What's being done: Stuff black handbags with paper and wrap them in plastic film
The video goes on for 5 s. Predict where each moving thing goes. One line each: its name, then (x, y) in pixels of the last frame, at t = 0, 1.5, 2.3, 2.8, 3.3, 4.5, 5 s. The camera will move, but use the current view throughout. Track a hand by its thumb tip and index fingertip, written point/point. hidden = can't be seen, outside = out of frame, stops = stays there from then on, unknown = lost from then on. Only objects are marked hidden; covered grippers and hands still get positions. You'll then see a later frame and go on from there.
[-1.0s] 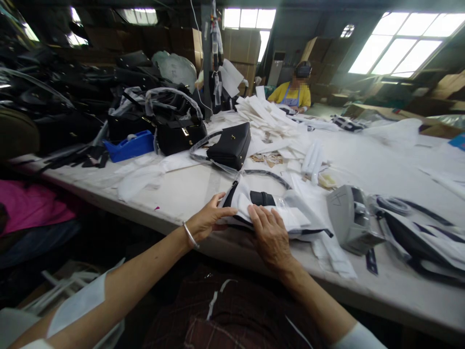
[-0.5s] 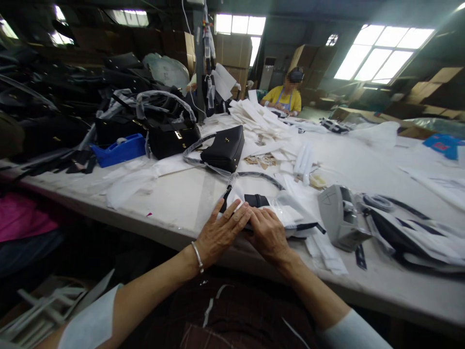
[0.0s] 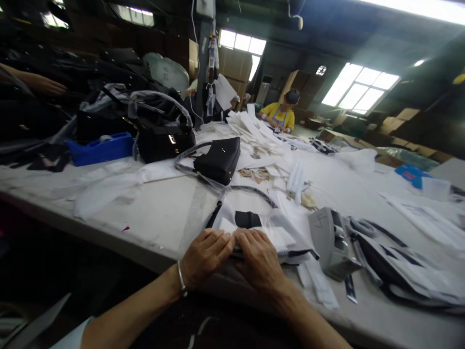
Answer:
black handbag wrapped in white paper: (256, 233) (243, 225) hidden hidden (243, 216) (239, 205) (247, 211)
translucent white paper strip: hidden hidden hidden hidden (311, 233) (247, 264) (230, 257)
translucent white paper strip: (276, 237) (276, 237) hidden hidden (251, 217) (247, 204) (263, 217)
left hand: (229, 248)/(237, 240) (212, 243)/(225, 236) unknown
right hand: (239, 257)/(234, 239) (302, 200)/(306, 205) (351, 211)/(347, 208) (302, 208)/(306, 200) (302, 201)/(304, 202) (264, 223)/(266, 214) unknown

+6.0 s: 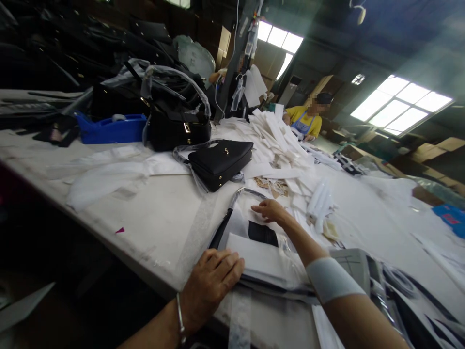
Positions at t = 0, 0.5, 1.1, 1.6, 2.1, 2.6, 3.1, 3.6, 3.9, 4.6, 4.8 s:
black handbag wrapped in white paper: (262, 254) (258, 254) (267, 260) (273, 264) (276, 266) (276, 264) (275, 264) (278, 272) (276, 267) (277, 269) (277, 275)
translucent white paper strip: (241, 301) (240, 297) (241, 312) (248, 288) (252, 287) (256, 272) (252, 288) (253, 300) (252, 307) (246, 310) (242, 313)
left hand: (235, 275)/(245, 263) (234, 273)/(244, 263) (233, 276)/(246, 264) (235, 276)/(247, 264) (236, 279)/(248, 273) (236, 279)/(247, 272) (236, 279)/(248, 272) (256, 303)/(265, 292) (249, 288)/(256, 281) (246, 283)/(258, 278) (245, 289)/(258, 285)
right hand: (251, 207)/(257, 209) (246, 208)/(254, 209) (255, 238)/(253, 237) (251, 318)/(238, 305) (259, 343)/(247, 320) (266, 322)/(262, 323) (262, 298)/(255, 290) (261, 304)/(253, 294) (268, 345)/(258, 330) (253, 344)/(238, 342) outside

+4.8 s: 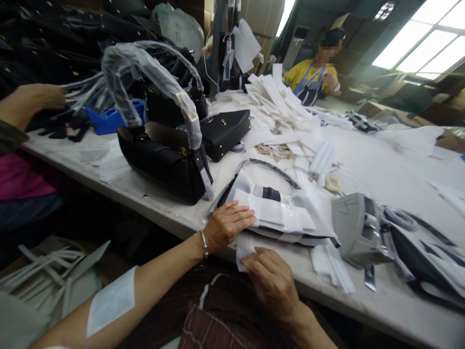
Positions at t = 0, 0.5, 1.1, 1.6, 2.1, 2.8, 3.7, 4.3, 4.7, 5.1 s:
black handbag wrapped in white paper: (273, 211) (269, 207) (265, 203) (268, 206) (271, 208) (269, 212) (270, 209) (269, 212) stops
translucent white paper strip: (247, 240) (250, 210) (253, 203) (255, 199) (255, 201) (253, 209) stops
piece of clear tape: hidden hidden hidden hidden hidden hidden (376, 242) (355, 245) (338, 248) (255, 217)
left hand: (247, 223)/(258, 220) (241, 226)/(252, 216) (256, 223)/(253, 204) (247, 213)/(253, 205) (249, 225)/(256, 220) (250, 236)/(259, 220) (243, 226)/(261, 219) (247, 229)/(261, 219) stops
right hand: (252, 264)/(241, 267) (257, 222)/(250, 223) (255, 213)/(260, 221) (252, 211)/(254, 218) (253, 213)/(254, 217) (296, 203)/(294, 201) (380, 237)/(377, 243) unknown

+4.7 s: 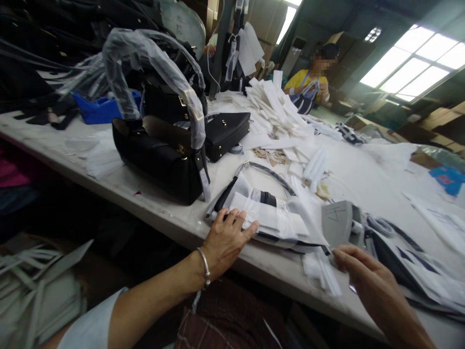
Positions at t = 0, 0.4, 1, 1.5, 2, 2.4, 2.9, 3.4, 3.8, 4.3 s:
translucent white paper strip: (286, 226) (286, 226) (286, 226) (286, 226) (286, 226) (282, 283) (290, 280) (293, 279) (292, 272) (297, 264)
piece of clear tape: (329, 253) (254, 221) (246, 218) (249, 214) (250, 209) hidden hidden hidden hidden hidden
left hand: (244, 233)/(257, 223) (246, 235)/(259, 222) (248, 234)/(258, 220) (247, 232)/(257, 221) (243, 232)/(258, 222) (250, 236)/(260, 222) (275, 239)/(293, 224) (286, 242)/(298, 240) (290, 246)/(298, 242) (288, 250)/(294, 245)
right hand: (336, 252)/(338, 259) (256, 223)/(262, 225) (250, 221)/(249, 217) (252, 201)/(253, 188) (256, 200)/(254, 198) (285, 220)/(278, 215) (299, 231)/(290, 226) (304, 295)/(294, 285) (297, 281)/(282, 273) (306, 278)/(293, 272)

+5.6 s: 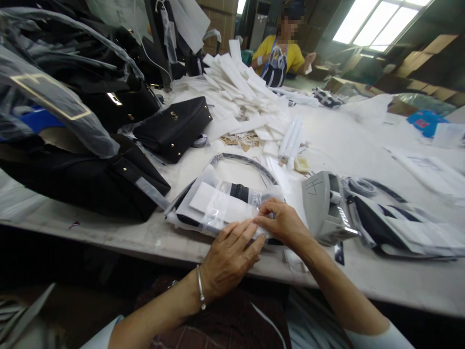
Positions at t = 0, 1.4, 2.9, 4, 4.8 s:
piece of clear tape: hidden (348, 231) (250, 221) (253, 220) hidden
left hand: (258, 255)/(265, 238) (252, 247)/(264, 234) (255, 248)/(262, 232) (254, 247)/(263, 232) (201, 208)/(206, 189)
right hand: (257, 217)/(261, 220) (363, 213)/(366, 216) (258, 222)/(256, 216) (250, 194)/(254, 177) (258, 209)/(254, 196)

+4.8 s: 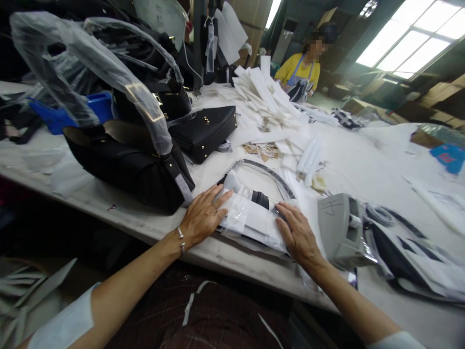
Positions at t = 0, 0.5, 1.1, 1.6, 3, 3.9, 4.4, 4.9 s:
black handbag wrapped in white paper: (254, 217) (260, 223) (261, 239) (260, 240) (258, 240) (248, 212) (247, 213) (249, 216)
translucent white paper strip: (237, 213) (241, 221) (245, 242) (246, 241) (254, 241) (251, 210) (251, 209) (251, 213)
translucent white paper strip: (272, 231) (277, 229) (283, 243) (284, 242) hidden hidden hidden hidden
left hand: (224, 210)/(230, 193) (227, 224)/(227, 200) (225, 207)/(221, 192) (219, 207)/(220, 191) (233, 192)/(233, 179) (235, 186)/(234, 173) stops
right hand: (278, 220)/(274, 207) (316, 227)/(309, 221) (311, 230)/(307, 224) (309, 231)/(306, 225) (233, 203)/(235, 202) (250, 159)/(257, 161) (252, 156)/(258, 152) (254, 159)/(260, 162)

